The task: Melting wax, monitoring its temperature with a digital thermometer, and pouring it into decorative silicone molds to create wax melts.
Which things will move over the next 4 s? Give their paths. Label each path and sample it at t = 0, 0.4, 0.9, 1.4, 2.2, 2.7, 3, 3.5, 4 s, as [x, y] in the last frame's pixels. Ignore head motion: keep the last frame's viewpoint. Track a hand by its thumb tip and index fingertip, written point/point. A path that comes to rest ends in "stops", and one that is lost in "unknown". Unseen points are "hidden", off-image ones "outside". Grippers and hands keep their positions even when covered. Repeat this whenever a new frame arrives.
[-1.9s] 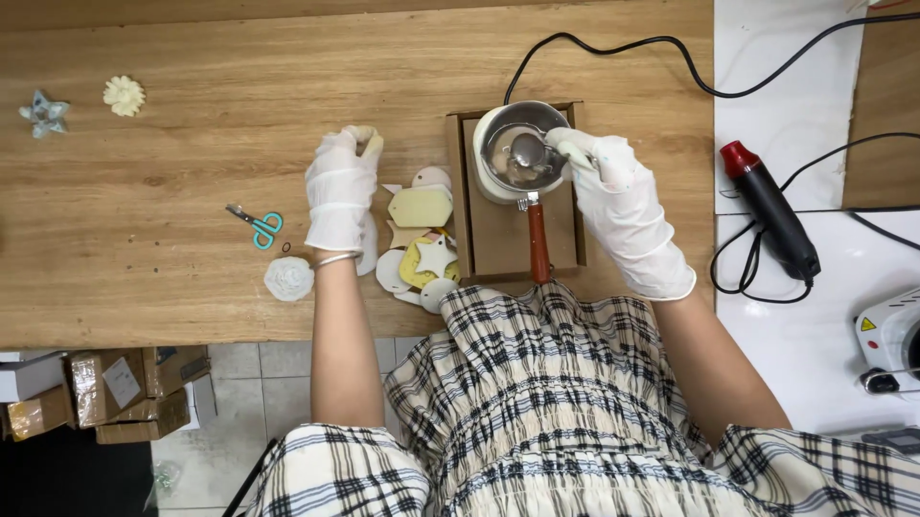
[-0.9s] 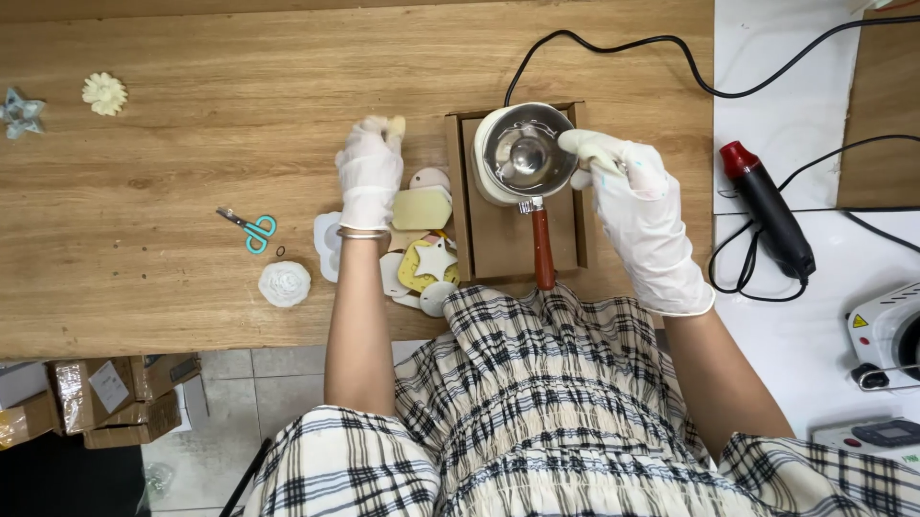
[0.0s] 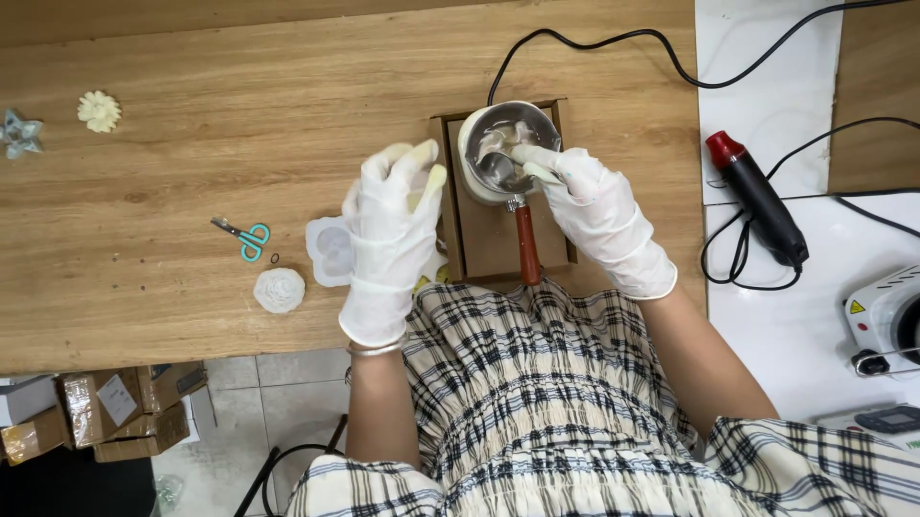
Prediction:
metal stirring spoon with wire handle: [505, 164] [527, 131] [524, 145] [508, 170] [515, 141] [521, 165] [540, 138] [533, 131] [508, 135]
left hand: [445, 179]/[434, 151] [504, 252]/[477, 221] [537, 254]/[520, 240] [536, 255]/[522, 248] [534, 259]/[518, 252] [539, 264]/[521, 250] [531, 260]/[515, 253] stops
right hand: [537, 171]/[521, 151] [549, 157]/[537, 132] [542, 160]/[529, 136] [539, 172]/[525, 151] [541, 162]/[531, 144] [554, 159]/[538, 148] [561, 149]/[549, 133] [550, 145]/[540, 127] [548, 142]/[528, 126]

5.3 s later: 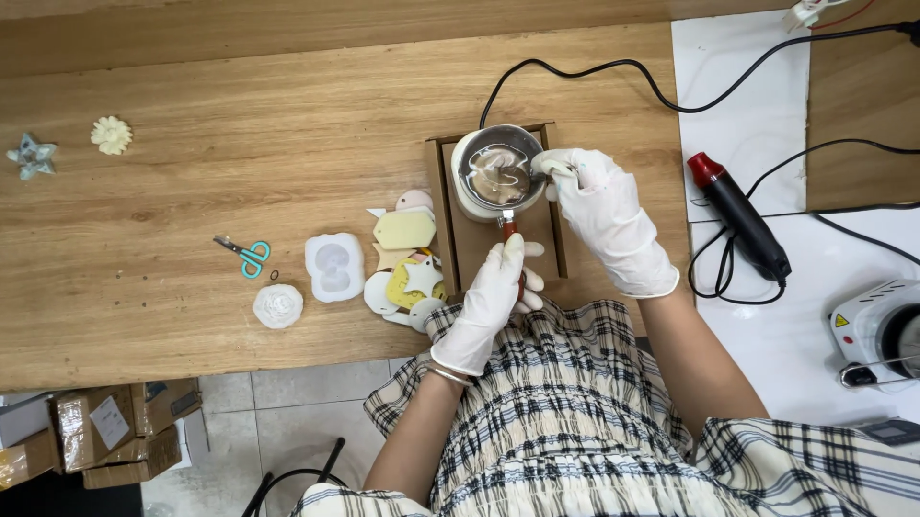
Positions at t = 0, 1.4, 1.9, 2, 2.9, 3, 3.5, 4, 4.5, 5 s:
left hand: [514, 239]/[538, 253] [505, 290]/[507, 253] [401, 379]/[378, 349] [388, 411]/[360, 381] outside outside outside outside outside outside
right hand: [552, 168]/[541, 161] [652, 180]/[635, 165] [444, 294]/[427, 280] [398, 330]/[387, 314] outside outside outside outside outside outside

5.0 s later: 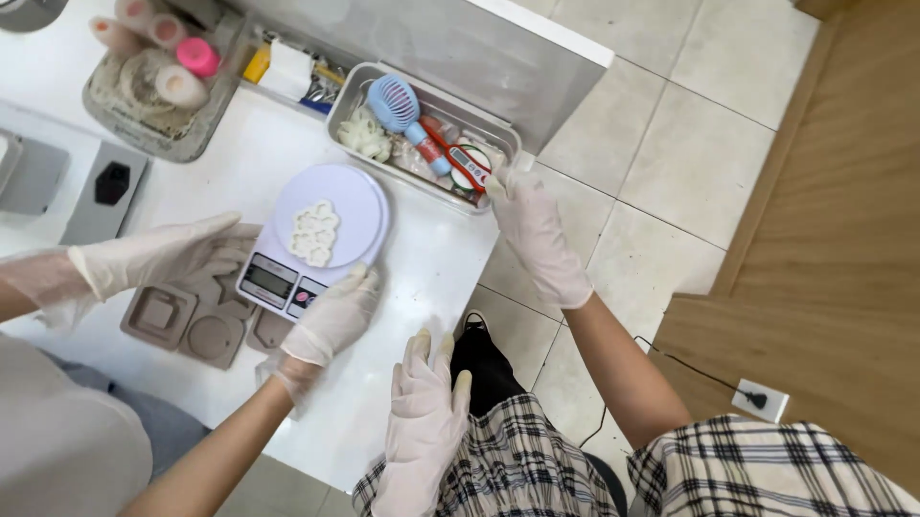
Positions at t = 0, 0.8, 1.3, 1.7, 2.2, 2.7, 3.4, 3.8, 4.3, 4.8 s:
red digital probe thermometer: [466, 167] [506, 124] [536, 297] outside outside outside outside outside outside outside
thin red probe cover: [434, 136] [473, 98] [447, 331] outside outside outside outside outside outside outside
left hand: [461, 371]/[443, 336] [460, 278]/[472, 290] [426, 442]/[390, 405] outside outside outside outside outside outside outside
right hand: [490, 185]/[493, 187] [501, 138]/[513, 124] [564, 257]/[564, 241] outside outside outside outside outside outside outside

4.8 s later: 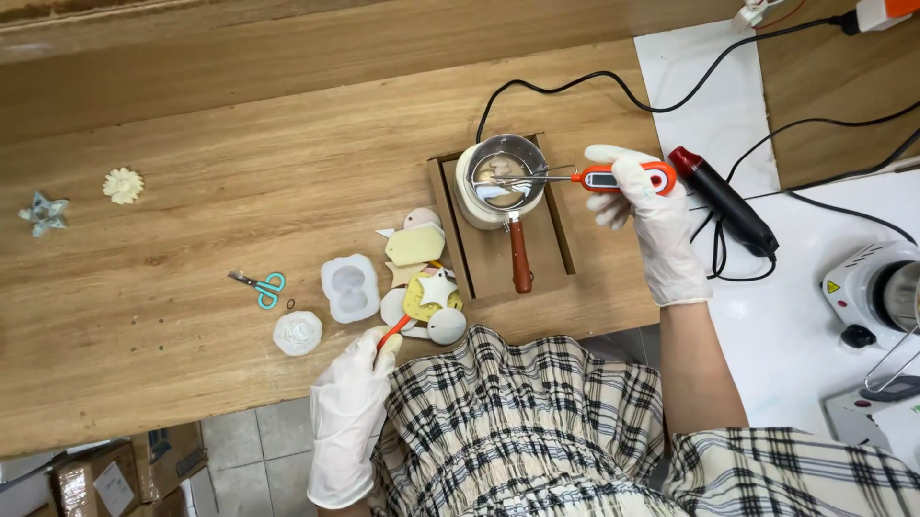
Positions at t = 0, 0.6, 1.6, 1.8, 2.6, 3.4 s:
red digital probe thermometer: [609, 178] [584, 137] [604, 163] [608, 186] [637, 205] [511, 207]
thin red probe cover: [392, 332] [395, 326] [410, 303] [409, 294] [372, 232] [426, 279]
left hand: [392, 344]/[384, 334] [396, 337]/[387, 329] [409, 315]/[402, 305] [399, 312]/[396, 294] [369, 247]/[359, 224] outside
right hand: [624, 158]/[596, 156] [586, 112]/[571, 129] [614, 137]/[606, 136] [620, 163]/[609, 157] [657, 182]/[642, 180] [522, 188]/[503, 197]

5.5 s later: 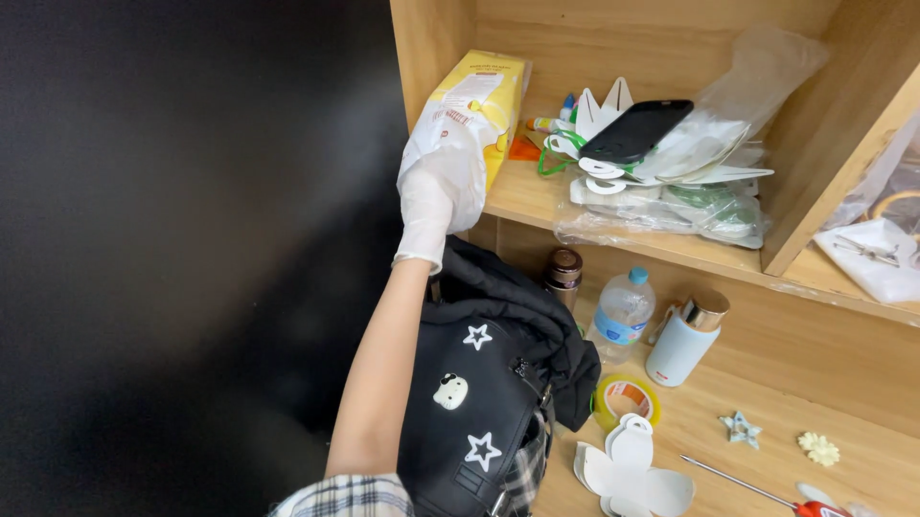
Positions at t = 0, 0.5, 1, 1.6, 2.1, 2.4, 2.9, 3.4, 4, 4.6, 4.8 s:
white tissue: [448, 155] [404, 169] [372, 106] [918, 508] outside outside outside outside outside outside outside
left hand: [459, 181]/[453, 178] [374, 178]/[361, 170] [313, 192]/[302, 174] [717, 452]/[731, 452] outside outside outside outside outside outside outside

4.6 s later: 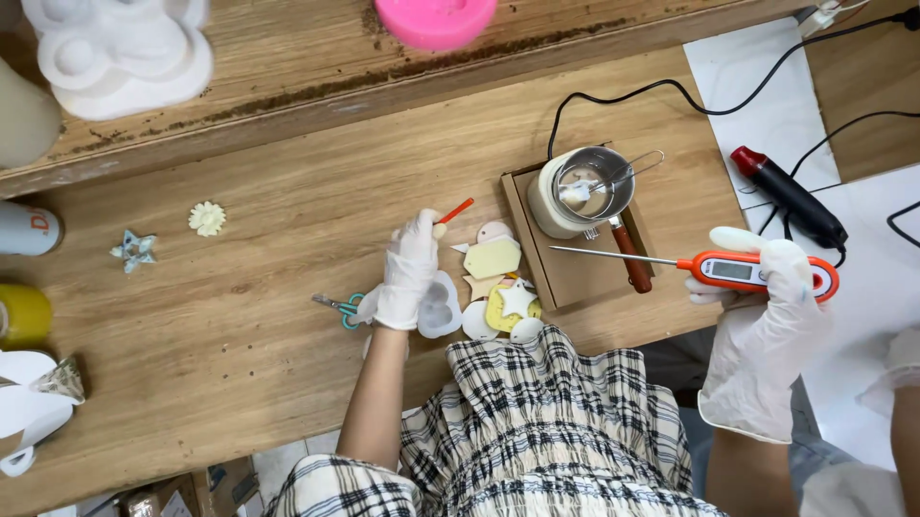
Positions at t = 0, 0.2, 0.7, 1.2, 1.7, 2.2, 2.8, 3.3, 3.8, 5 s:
metal stirring spoon with wire handle: [620, 174] [620, 174] [620, 174] [620, 174] [620, 174] [620, 174] [620, 174] [590, 188] [617, 173] [630, 178]
red digital probe thermometer: [733, 270] [712, 256] [700, 270] [607, 292] [465, 205] [446, 219] [456, 223] stops
thin red probe cover: [454, 213] [475, 255] [468, 272] [538, 314] [428, 235] [380, 246] [399, 245] stops
left hand: [439, 231]/[434, 224] [436, 270]/[451, 244] [434, 285]/[446, 261] [497, 329]/[506, 312] [420, 249]/[424, 237] [425, 242]/[412, 222] [461, 289]/[455, 248] [615, 270]/[598, 271] [615, 280]/[611, 291] [608, 285]/[597, 279]
right hand: [778, 251]/[729, 243] [759, 238]/[705, 233] [747, 241]/[695, 237] [614, 259]/[590, 263] [585, 293]/[585, 259] [542, 313]/[537, 327] [549, 282]/[541, 277] [599, 164]/[597, 174] [613, 183]/[605, 170] [623, 174]/[608, 173]

